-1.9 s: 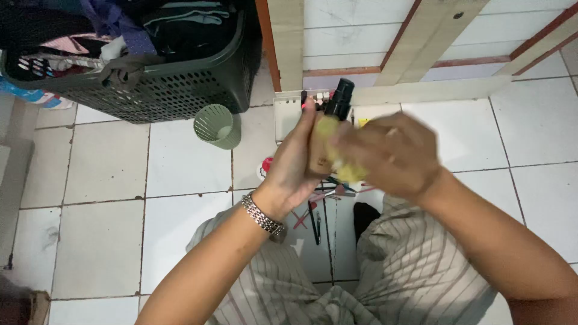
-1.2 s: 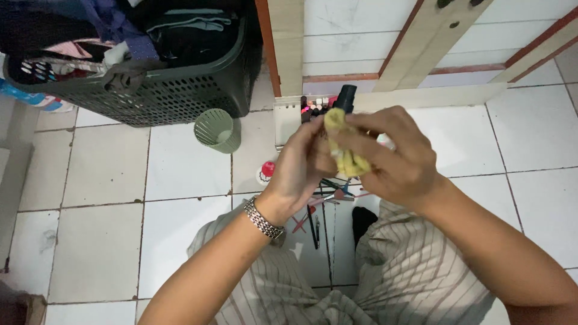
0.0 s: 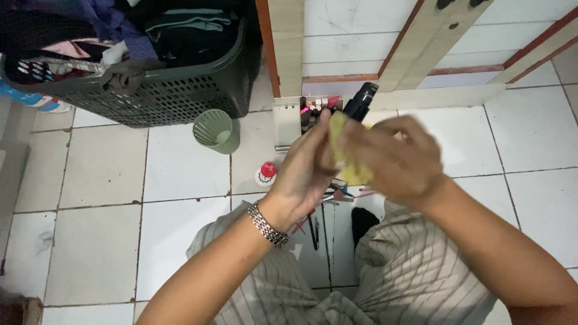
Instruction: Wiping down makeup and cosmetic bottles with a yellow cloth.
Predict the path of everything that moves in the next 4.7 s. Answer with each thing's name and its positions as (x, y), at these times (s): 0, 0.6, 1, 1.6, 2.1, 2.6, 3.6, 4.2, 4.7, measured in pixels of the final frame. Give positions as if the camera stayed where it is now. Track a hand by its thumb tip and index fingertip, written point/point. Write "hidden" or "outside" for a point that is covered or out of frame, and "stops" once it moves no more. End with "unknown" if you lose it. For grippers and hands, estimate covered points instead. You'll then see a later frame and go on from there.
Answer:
tan foundation bottle with black pump: (341, 133) (337, 134) (337, 133) (338, 136) (341, 136) (339, 135) (336, 139) stops
yellow cloth: (350, 152) (333, 182) (331, 190) (359, 148) (340, 173) (338, 174) (333, 189) (356, 148) (354, 152)
left hand: (320, 116)/(345, 125) (315, 116)/(345, 131) (314, 116)/(350, 132) (319, 113)/(353, 125) (315, 114)/(335, 120) (320, 113)/(348, 121) (308, 110)/(356, 125) (316, 115)/(351, 128) (318, 112)/(363, 130)
right hand: (348, 167)/(341, 143) (341, 185)/(328, 171) (345, 184)/(331, 171) (346, 156)/(348, 133) (342, 170)/(338, 152) (347, 185)/(334, 161) (340, 193)/(328, 181) (343, 173)/(340, 153) (345, 168)/(345, 149)

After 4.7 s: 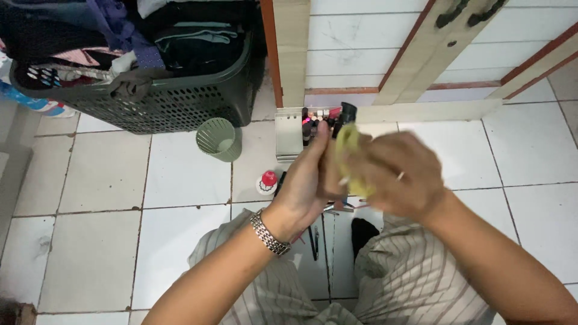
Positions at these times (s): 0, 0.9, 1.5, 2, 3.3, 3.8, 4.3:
tan foundation bottle with black pump: (336, 153) (338, 150) (341, 154) (329, 138) (336, 135) (346, 140) (348, 145)
yellow cloth: (353, 162) (337, 181) (346, 172) (334, 192) (359, 183) (338, 191) (335, 193)
left hand: (319, 124)/(362, 141) (315, 121)/(363, 136) (323, 135)/(345, 142) (297, 119)/(340, 127) (308, 118)/(347, 116) (318, 126)/(352, 138) (328, 128)/(360, 144)
right hand: (345, 178)/(345, 159) (337, 205)/(325, 196) (344, 190)/(339, 179) (336, 204)/(328, 195) (357, 184)/(354, 169) (342, 206)/(338, 188) (344, 204)/(336, 195)

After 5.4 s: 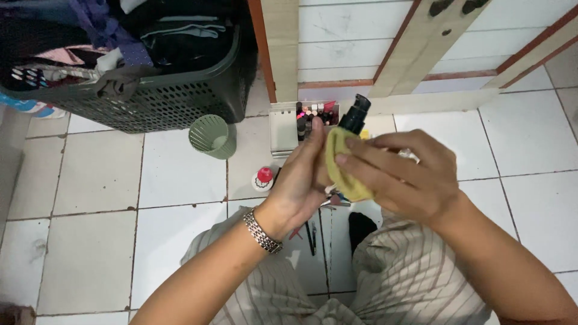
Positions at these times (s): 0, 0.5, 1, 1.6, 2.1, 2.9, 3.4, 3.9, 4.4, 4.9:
tan foundation bottle with black pump: (340, 146) (338, 143) (336, 144) (301, 131) (328, 151) (350, 158) (335, 137) (315, 126) (314, 118) (309, 123)
yellow cloth: (346, 165) (350, 149) (345, 145) (338, 152) (352, 146) (338, 174) (371, 205) (323, 128) (333, 132) (329, 135)
left hand: (312, 123)/(346, 136) (317, 129)/(343, 131) (316, 130)/(344, 142) (310, 137)/(298, 110) (345, 166)/(325, 117) (362, 195)/(354, 140) (329, 154)/(343, 117) (308, 140)/(321, 127) (314, 127)/(316, 98) (318, 138)/(307, 107)
right hand: (351, 178)/(338, 165) (347, 162)/(345, 148) (351, 155)/(357, 139) (342, 174)/(340, 152) (327, 188)/(336, 130) (332, 178)/(341, 137) (352, 216)/(334, 196) (351, 155)/(322, 138) (328, 152)/(343, 108) (316, 156)/(330, 104)

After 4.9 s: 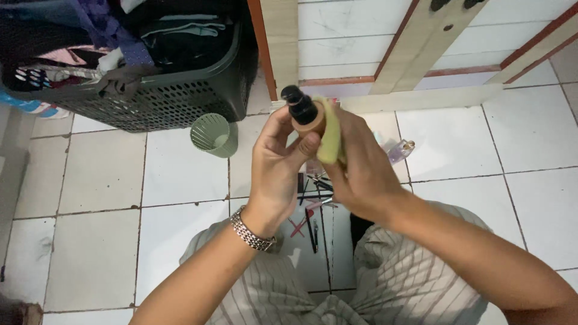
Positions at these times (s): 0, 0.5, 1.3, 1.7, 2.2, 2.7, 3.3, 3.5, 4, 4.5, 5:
tan foundation bottle with black pump: (309, 121) (320, 128) (325, 123) (338, 127) (346, 131) (335, 126) (332, 119) (342, 126) (333, 113) (340, 120) (343, 124)
yellow cloth: (330, 133) (345, 147) (347, 128) (357, 135) (366, 138) (356, 129) (350, 117) (325, 97) (322, 88) (328, 96) (330, 104)
left hand: (318, 136)/(307, 104) (320, 144)/(322, 110) (336, 140)/(314, 92) (337, 148)/(321, 89) (338, 153)/(333, 96) (335, 147)/(323, 93) (331, 135)/(320, 105) (346, 137)/(331, 104) (334, 123)/(321, 99) (345, 132)/(321, 87) (334, 139)/(326, 81)
right hand: (317, 154)/(330, 102) (355, 111)/(312, 112) (354, 128)/(336, 114) (366, 125)/(348, 88) (375, 131)/(349, 96) (370, 123)/(346, 88) (369, 111)/(341, 84) (343, 103)/(320, 106) (337, 93)/(315, 100) (345, 106)/(323, 110) (339, 111)/(315, 117)

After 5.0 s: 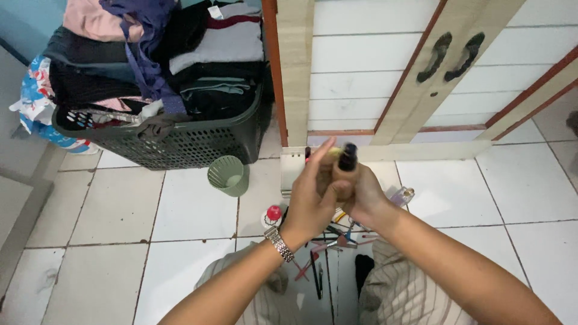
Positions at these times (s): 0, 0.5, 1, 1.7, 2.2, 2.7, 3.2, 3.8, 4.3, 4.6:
tan foundation bottle with black pump: (346, 171) (344, 171) (329, 160) (334, 172) (342, 184) (335, 182) (341, 185) (326, 159) (328, 158) (324, 154)
yellow cloth: (335, 153) (334, 146) (342, 156) (324, 146) (319, 154) (326, 151) (318, 156) (315, 133) (314, 137) (328, 140)
left hand: (339, 182)/(333, 137) (340, 183)/(327, 135) (335, 173)/(308, 126) (335, 186)/(343, 156) (343, 198)/(362, 183) (345, 201)/(353, 167) (343, 198)/(354, 173) (335, 174)/(323, 136) (307, 151)/(333, 149) (306, 147)/(331, 142)
right hand: (342, 159)/(322, 164) (350, 150)/(322, 151) (352, 152)/(326, 149) (340, 149)/(321, 154) (329, 154)/(312, 163) (327, 152)/(326, 161) (331, 153)/(313, 164) (331, 153)/(317, 154) (320, 152)/(321, 149) (333, 144)/(334, 135)

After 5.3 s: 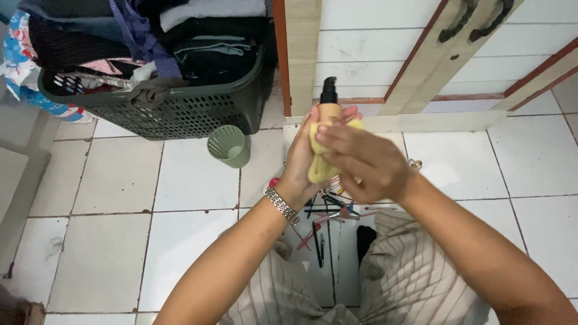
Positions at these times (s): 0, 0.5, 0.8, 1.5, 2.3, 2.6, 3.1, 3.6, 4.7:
tan foundation bottle with black pump: (330, 121) (333, 113) (326, 107) (353, 130) (372, 160) (367, 158) (338, 125) (316, 127) (338, 118)
yellow cloth: (323, 152) (347, 142) (354, 129) (359, 102) (361, 106) (360, 106) (383, 107) (318, 150) (353, 104)
left hand: (312, 107)/(351, 110) (319, 108)/(344, 100) (339, 116)/(316, 84) (359, 137)/(368, 111) (374, 167)/(390, 148) (371, 172)/(388, 143) (341, 127)/(347, 114) (304, 124)/(319, 108) (349, 137)/(337, 107)
right hand: (344, 159)/(330, 154) (367, 143)/(346, 136) (357, 135)/(357, 135) (383, 117)/(370, 143) (377, 107)/(358, 110) (359, 112)/(342, 120) (392, 104)/(390, 56) (317, 155)/(299, 141) (368, 107)/(331, 109)

